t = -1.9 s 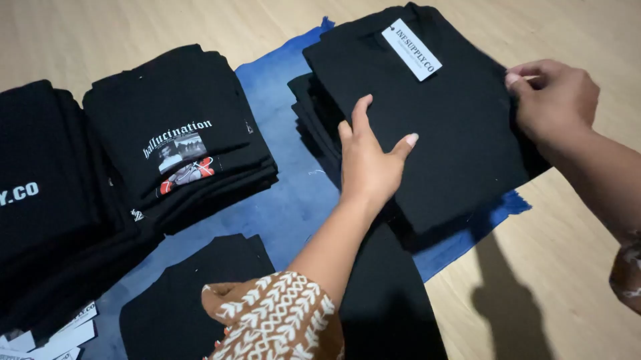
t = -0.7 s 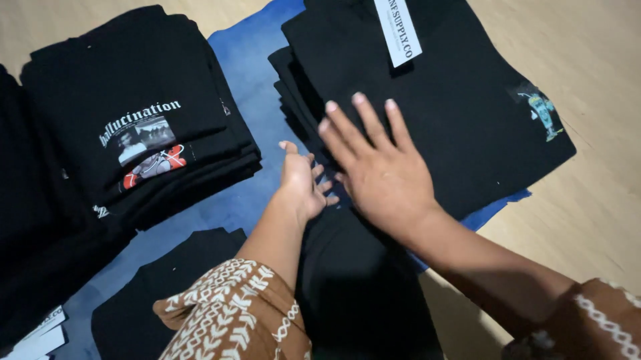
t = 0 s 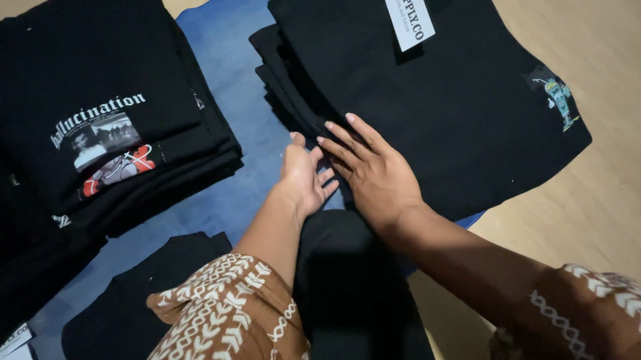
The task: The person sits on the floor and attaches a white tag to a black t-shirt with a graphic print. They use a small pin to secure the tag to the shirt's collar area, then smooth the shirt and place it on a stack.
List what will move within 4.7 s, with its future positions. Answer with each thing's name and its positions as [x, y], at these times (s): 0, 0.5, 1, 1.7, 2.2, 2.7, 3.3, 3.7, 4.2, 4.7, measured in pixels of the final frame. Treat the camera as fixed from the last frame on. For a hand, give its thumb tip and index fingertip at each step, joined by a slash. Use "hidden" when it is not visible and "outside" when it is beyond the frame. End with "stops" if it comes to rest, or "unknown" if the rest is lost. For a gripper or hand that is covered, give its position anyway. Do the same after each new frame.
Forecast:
folded black t-shirt with white tag and small teal print: [431, 95] [449, 104] [466, 74] hidden hidden hidden hidden hidden hidden hidden
stack of folded black t-shirts: [301, 100] [314, 96] [332, 76] [360, 83] stops
black t-shirt with orange-winged cherub print: [130, 310] [130, 310] [130, 310] [130, 310] [130, 310] [130, 310] outside outside [161, 352] [164, 343]
left hand: [295, 133]/[330, 144] [306, 127]/[326, 138] [317, 119]/[342, 128] [190, 227]/[191, 218] [208, 307]/[191, 274] [233, 315]/[198, 279] [175, 292]/[159, 297] [166, 304]/[154, 311] [174, 303]/[150, 321] [150, 313]/[145, 310]
right hand: [350, 186]/[329, 155] [353, 172]/[337, 145] [359, 166]/[341, 133] [222, 254]/[206, 223] [231, 310]/[213, 275] [246, 304]/[219, 262] [278, 231]/[297, 202] [265, 250]/[291, 215] [261, 252]/[292, 215] [276, 237]/[293, 206]

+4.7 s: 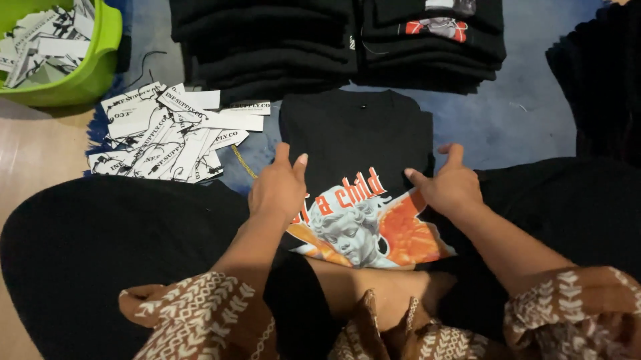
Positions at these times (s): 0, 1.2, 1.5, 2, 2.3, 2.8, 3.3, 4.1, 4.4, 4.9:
black t-shirt with orange-winged cherub print: [356, 182] [350, 191] [343, 180] stops
white INF.SUPPLY.CO hang tag: [236, 122] [236, 122] [236, 122] [236, 122] [236, 122] [236, 122] [225, 100] [233, 114] [298, 88] [317, 127]
left hand: [301, 156]/[285, 152] [286, 159]/[284, 147] [256, 139]/[233, 130] [256, 136]/[236, 127] [258, 147]/[240, 150] [243, 151]/[230, 119] [233, 144]/[232, 102] [220, 102]/[230, 106] [290, 97]/[282, 90] [336, 139]/[333, 128]
right hand: [414, 169]/[443, 154] [414, 165]/[409, 141] [406, 168]/[394, 149] [392, 174]/[381, 164] [394, 172]/[385, 161] [391, 168]/[383, 161] [387, 163]/[381, 158] [390, 165]/[385, 158] [397, 129]/[395, 118] [339, 172]/[338, 145]

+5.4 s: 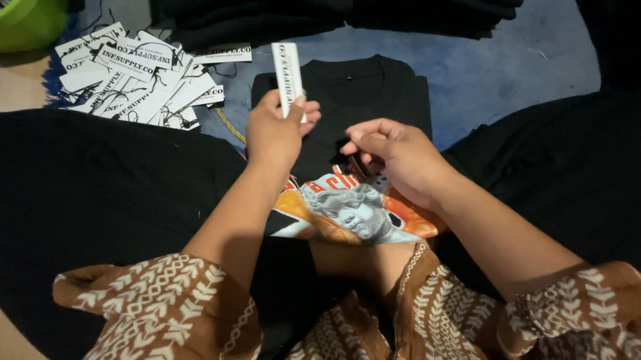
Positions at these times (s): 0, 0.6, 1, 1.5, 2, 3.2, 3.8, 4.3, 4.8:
white INF.SUPPLY.CO hang tag: [289, 82] [339, 101] [355, 134] [353, 132] [346, 113] [321, 139] [321, 151] [329, 158] [336, 165]
left hand: [298, 99]/[294, 93] [336, 118]/[322, 112] [335, 126]/[340, 121] [353, 130]/[352, 135] [331, 106]/[329, 103] [330, 110]/[326, 104] [340, 126]/[341, 122] [350, 127]/[352, 122] [347, 130]/[345, 126]
right hand: [355, 135]/[348, 130] [357, 127]/[354, 126] [361, 118]/[358, 124] [365, 117]/[362, 122] [364, 109]/[365, 120] [341, 139]/[335, 143] [343, 138]/[341, 143] [351, 133]/[354, 139] [352, 136]/[350, 143]

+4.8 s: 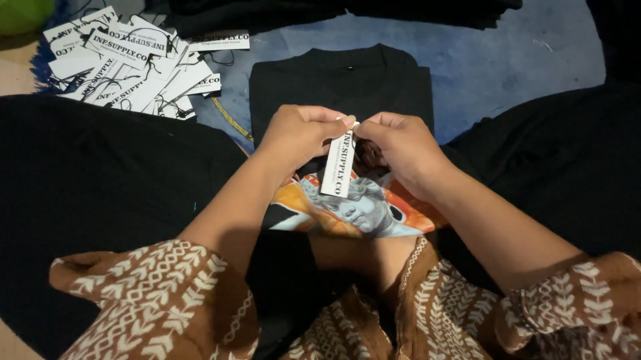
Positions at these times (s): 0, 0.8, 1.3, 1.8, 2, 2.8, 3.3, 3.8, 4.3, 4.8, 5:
white INF.SUPPLY.CO hang tag: [340, 160] [340, 162] [336, 163] [335, 158] [326, 159] [327, 156] [325, 153] [331, 153] [326, 143] [324, 149] [326, 144]
left hand: [350, 125]/[348, 121] [348, 130]/[346, 125] [350, 123]/[343, 122] [351, 124]/[348, 116] [350, 129]/[349, 120] [351, 125]/[352, 117] [345, 126]/[347, 118] [346, 128]/[348, 123] [337, 115]/[333, 113] [341, 122]/[339, 122] [341, 120]/[340, 116]
right hand: [355, 131]/[353, 138] [350, 136]/[348, 123] [354, 131]/[353, 123] [354, 131]/[353, 129] [350, 134]/[350, 135] [353, 133]/[356, 131] [348, 132]/[355, 131] [358, 122]/[356, 121] [348, 120]/[358, 128] [352, 116]/[354, 112] [350, 112]/[351, 111]

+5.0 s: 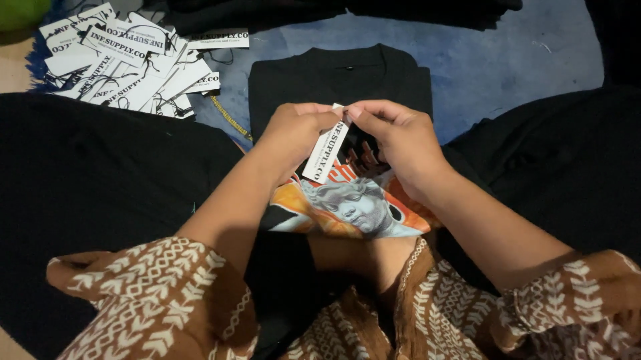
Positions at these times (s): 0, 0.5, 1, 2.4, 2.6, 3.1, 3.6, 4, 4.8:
white INF.SUPPLY.CO hang tag: [327, 145] [329, 147] [327, 147] [341, 153] [334, 151] [345, 150] [353, 155] [325, 139] [330, 142]
left hand: [342, 121]/[340, 116] [346, 122]/[343, 119] [347, 120]/[349, 121] [351, 124]/[348, 114] [350, 121]/[347, 117] [354, 113]/[360, 106] [367, 123]/[370, 116] [335, 107]/[334, 105] [349, 115]/[341, 104]
right hand: [350, 113]/[351, 112] [352, 113]/[350, 112] [348, 114]/[360, 111] [361, 118]/[364, 119] [360, 120]/[364, 120] [379, 96]/[367, 106] [373, 93]/[359, 91] [392, 90]/[381, 79] [356, 119]/[354, 113]

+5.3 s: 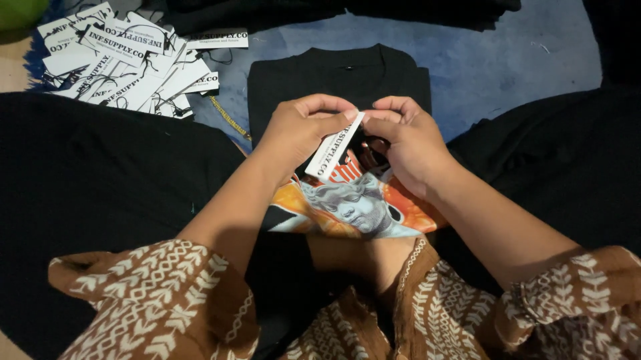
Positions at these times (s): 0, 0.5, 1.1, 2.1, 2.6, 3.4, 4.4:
white INF.SUPPLY.CO hang tag: [335, 146] [339, 147] [335, 147] [329, 136] [299, 94] [281, 87] [281, 87]
left hand: [353, 119]/[352, 110] [357, 121]/[352, 109] [350, 128]/[348, 115] [333, 122]/[333, 105] [293, 88]/[295, 79] [304, 88]/[288, 60] [351, 68]/[346, 72]
right hand: [364, 123]/[378, 106] [361, 123]/[375, 106] [369, 114]/[364, 96] [393, 101]/[393, 98] [409, 93]/[408, 91] [384, 100]/[383, 97] [380, 88]/[372, 58]

